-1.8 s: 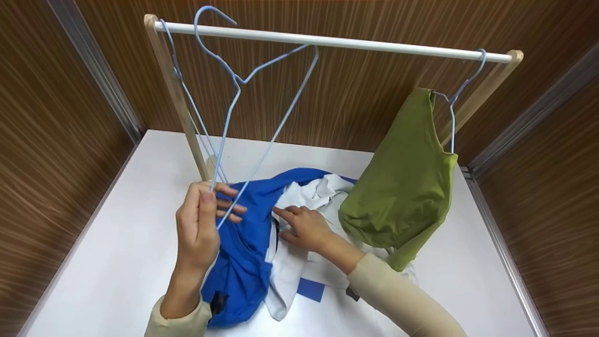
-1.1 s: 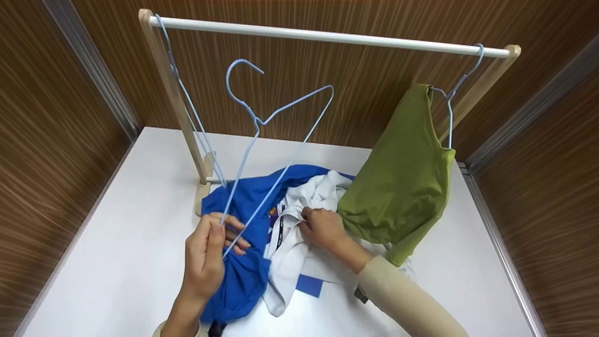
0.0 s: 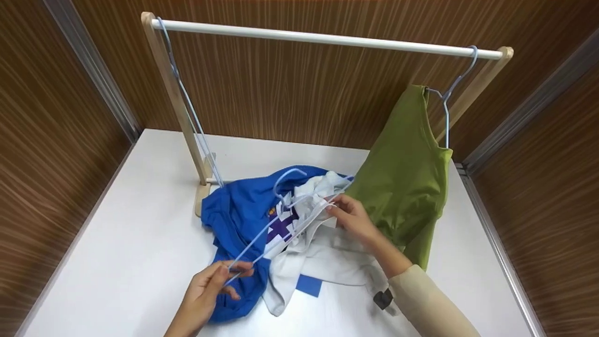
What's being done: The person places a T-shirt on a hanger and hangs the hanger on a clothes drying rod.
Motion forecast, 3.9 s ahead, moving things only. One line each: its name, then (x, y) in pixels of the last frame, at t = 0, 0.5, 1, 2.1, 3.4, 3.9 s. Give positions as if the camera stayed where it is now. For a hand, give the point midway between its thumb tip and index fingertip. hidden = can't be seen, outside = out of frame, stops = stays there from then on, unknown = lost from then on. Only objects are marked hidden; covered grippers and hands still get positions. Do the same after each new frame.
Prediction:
light blue wire hanger: (285, 222) (265, 233) (253, 255) (264, 249) (265, 230) hidden
left hand: (241, 262) (215, 277) (199, 297) (212, 293) (228, 279) unknown
right hand: (332, 204) (332, 203) (331, 204) (327, 211) (329, 188) unknown

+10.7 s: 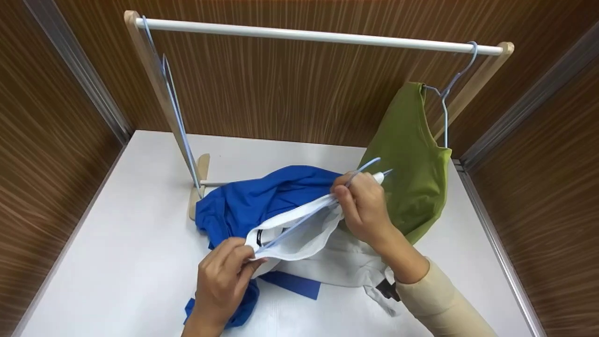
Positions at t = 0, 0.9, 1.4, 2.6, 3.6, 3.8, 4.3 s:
light blue wire hanger: (318, 210) (298, 220) (293, 226) (284, 220) (285, 220) (284, 217) hidden
left hand: (265, 252) (285, 227) (293, 229) (276, 228) stops
right hand: (342, 187) (306, 209) (294, 219) (335, 197) (321, 200) (321, 197) unknown

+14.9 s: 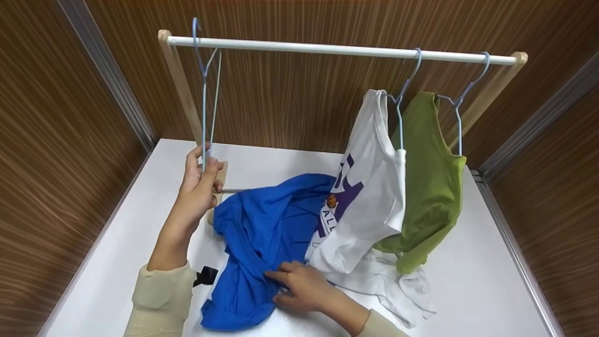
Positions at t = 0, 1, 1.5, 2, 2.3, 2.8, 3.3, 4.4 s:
light blue wire hanger: (209, 98) (199, 146) (186, 187) (187, 200) (187, 204) (187, 223) (178, 254) (160, 276)
blue T-shirt: (263, 239) (264, 241) (264, 240) (260, 242) (260, 238) (254, 245) stops
left hand: (217, 151) (202, 215) (193, 248) (192, 262) (190, 264) (183, 279) (147, 320) outside
right hand: (274, 283) (272, 277) (241, 279) (209, 314) (217, 271) (240, 212) (241, 208) (241, 207)

